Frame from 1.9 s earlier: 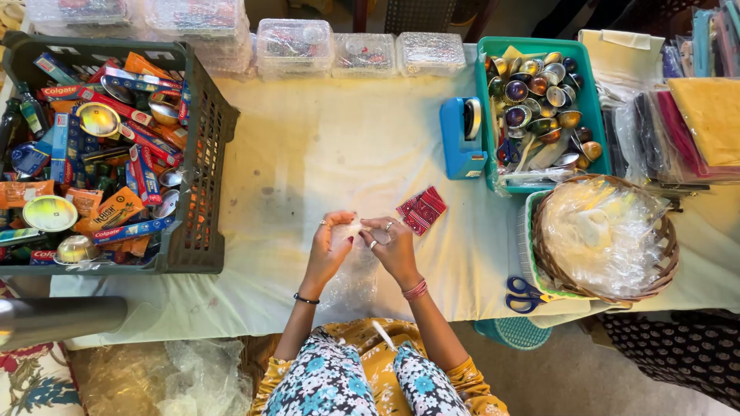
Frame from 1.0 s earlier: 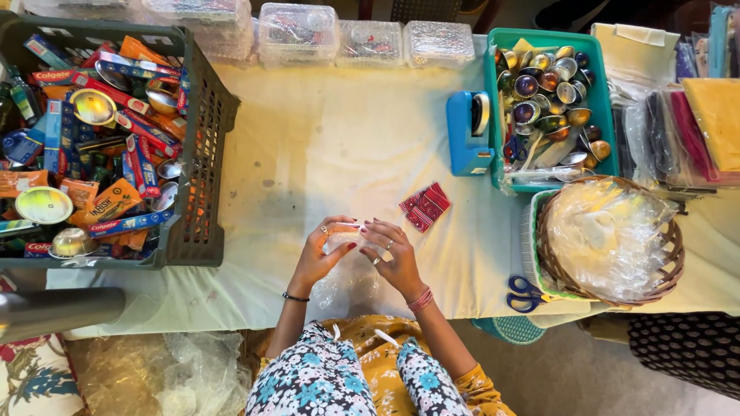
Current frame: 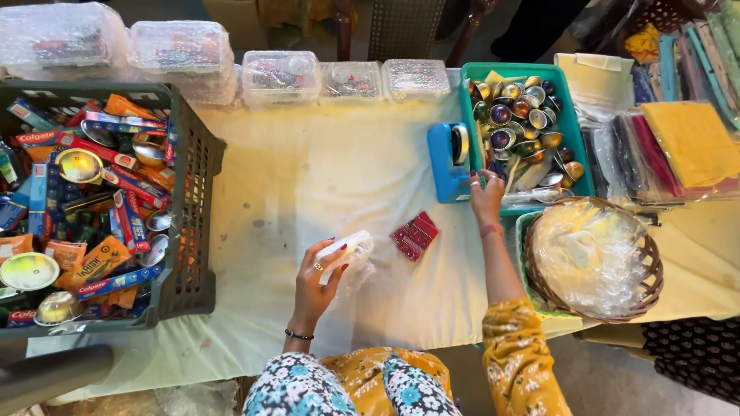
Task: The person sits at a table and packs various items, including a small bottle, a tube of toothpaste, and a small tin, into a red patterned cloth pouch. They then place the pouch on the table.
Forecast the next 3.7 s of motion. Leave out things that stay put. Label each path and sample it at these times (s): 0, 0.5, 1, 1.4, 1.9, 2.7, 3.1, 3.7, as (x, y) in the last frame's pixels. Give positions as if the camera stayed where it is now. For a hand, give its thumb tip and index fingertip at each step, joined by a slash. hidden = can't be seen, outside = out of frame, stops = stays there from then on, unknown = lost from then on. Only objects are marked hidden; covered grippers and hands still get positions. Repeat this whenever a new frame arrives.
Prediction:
bubble-wrapped clear plastic box: (346, 255) (347, 254) (347, 254) (347, 254) (350, 253) (359, 254) stops
left hand: (344, 265)/(343, 247) (345, 265)/(345, 247) (344, 265)/(344, 246) (345, 266)/(343, 246) (347, 265)/(344, 246) (362, 268)/(361, 250) stops
right hand: (476, 174)/(486, 168) (471, 172)/(466, 169) (470, 188)/(466, 186) (468, 187)/(467, 186) (466, 190)/(467, 192) (373, 249)/(377, 241) (370, 249)/(377, 245) (368, 260)/(380, 259)

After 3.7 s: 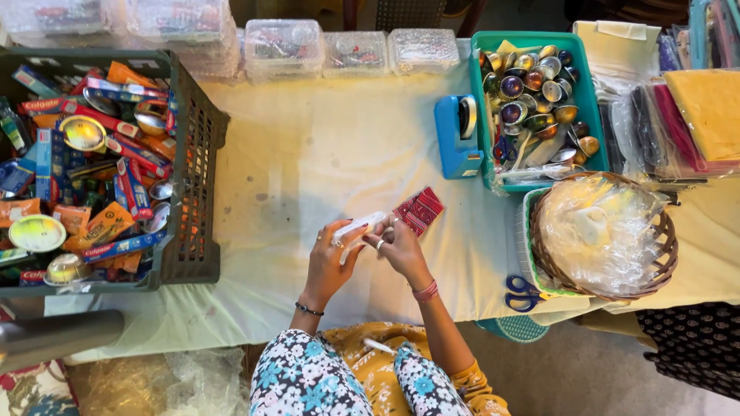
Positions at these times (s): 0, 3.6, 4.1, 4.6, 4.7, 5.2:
bubble-wrapped clear plastic box: (360, 231) (365, 243) (373, 239) (371, 221) (368, 221) (366, 227)
left hand: (359, 247)/(363, 226) (118, 126)/(124, 113) (244, 181)/(243, 173) (369, 235)/(364, 212) (366, 230)/(362, 212) (368, 226)/(365, 213)
right hand: (368, 236)/(380, 235) (383, 247)/(377, 240) (388, 240)/(384, 235) (374, 249)/(374, 227) (368, 247)/(371, 223) (379, 219)/(389, 211)

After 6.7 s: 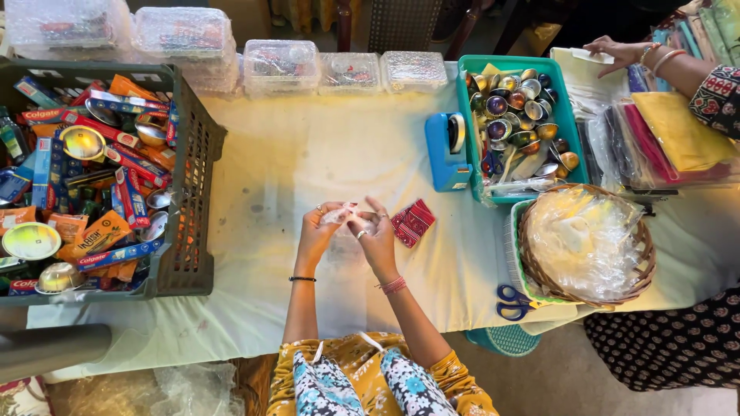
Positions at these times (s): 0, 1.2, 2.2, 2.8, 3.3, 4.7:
bubble-wrapped clear plastic box: (347, 223) (350, 211) (354, 216) (363, 216) stops
left hand: (345, 215)/(348, 212) (356, 212)/(346, 201) (358, 214)/(355, 195) (356, 215)/(358, 211) (356, 213)/(360, 202) (357, 219)/(357, 204)
right hand: (353, 223)/(365, 202) (366, 207)/(365, 201) (374, 220)/(367, 208) (364, 218)/(367, 211) (368, 214)/(367, 206) (429, 190)/(425, 182)

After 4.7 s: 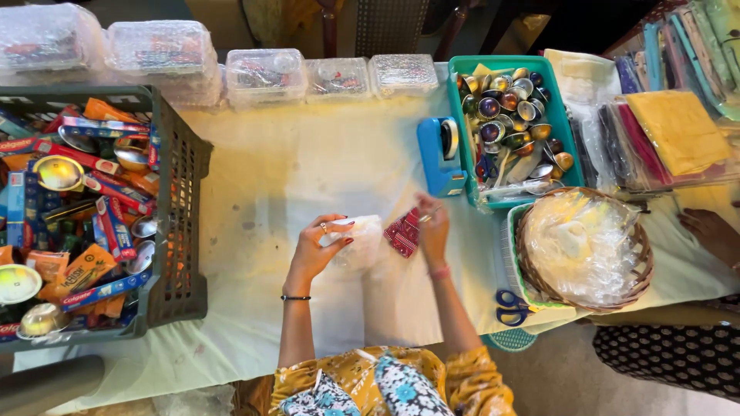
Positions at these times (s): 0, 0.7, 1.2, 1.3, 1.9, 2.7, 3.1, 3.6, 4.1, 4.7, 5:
left hand: (350, 240)/(350, 224) (349, 240)/(351, 222) (348, 240)/(350, 223) (349, 241)/(351, 224) (354, 245)/(353, 226) (364, 246)/(362, 228) (368, 249)/(365, 232) (367, 250)/(364, 233) (359, 249)/(364, 223) (360, 252)/(362, 222) (366, 253)/(349, 228)
right hand: (424, 204)/(419, 195) (467, 165)/(463, 165) (462, 180)/(460, 181) (462, 181)/(460, 181) (454, 194)/(451, 189) (376, 229)/(377, 225) (382, 228)/(382, 227) (377, 231)/(392, 228) (369, 236)/(392, 234) (372, 252)/(387, 239) (366, 256)/(375, 245)

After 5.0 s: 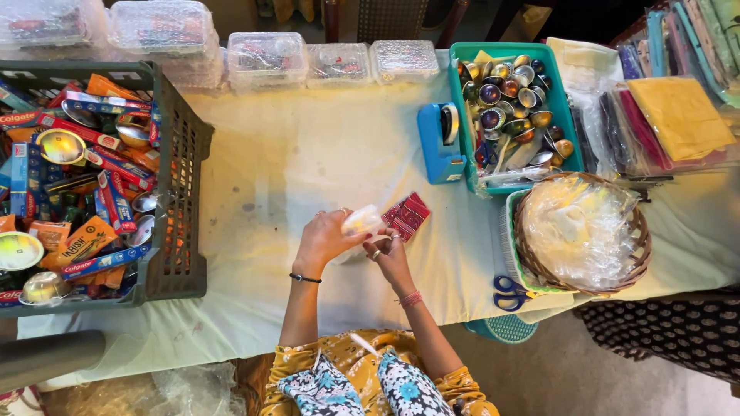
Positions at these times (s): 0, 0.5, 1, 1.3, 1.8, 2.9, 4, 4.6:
bubble-wrapped clear plastic box: (362, 225) (364, 218) (357, 233) (364, 223) (356, 230) (350, 225) (331, 121) (274, 49)
left hand: (367, 236)/(352, 212) (347, 231)/(331, 204) (359, 226)/(348, 203) (362, 233)/(352, 207) (354, 239)/(348, 212) (305, 246)/(274, 239) (308, 247)/(279, 238) (311, 247)/(281, 237)
right hand: (368, 241)/(378, 232) (397, 227)/(388, 221) (367, 244)/(374, 218) (372, 242)/(379, 210) (363, 251)/(374, 221) (354, 267)/(360, 229) (352, 153)/(359, 129) (301, 78)/(298, 44)

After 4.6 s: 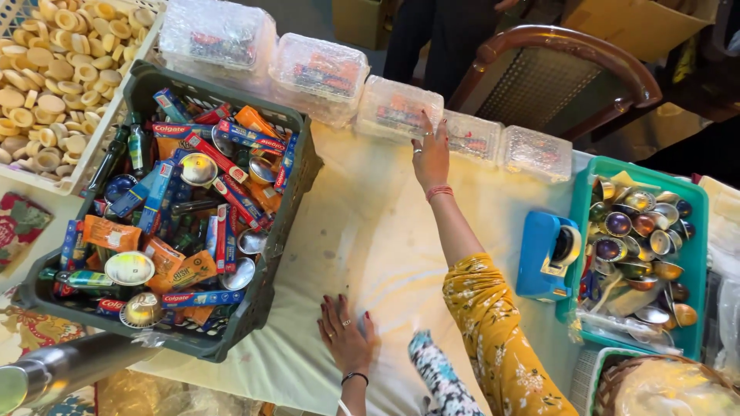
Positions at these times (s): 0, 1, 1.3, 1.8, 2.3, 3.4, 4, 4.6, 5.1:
small red and blue toothpaste box: (227, 239) (227, 239) (227, 239) (227, 239) hidden (230, 206) (220, 210) (405, 303) (394, 299)
left hand: (366, 315)/(341, 296) (359, 320)/(335, 300) (342, 342)/(336, 331) (243, 242)/(214, 224) (239, 235)/(234, 219) (245, 224)/(221, 210) (250, 225)/(221, 215) (412, 300)/(394, 262) (210, 199)/(195, 175)
right hand: (413, 143)/(425, 111) (394, 353)/(402, 328) (404, 373)/(410, 349) stops

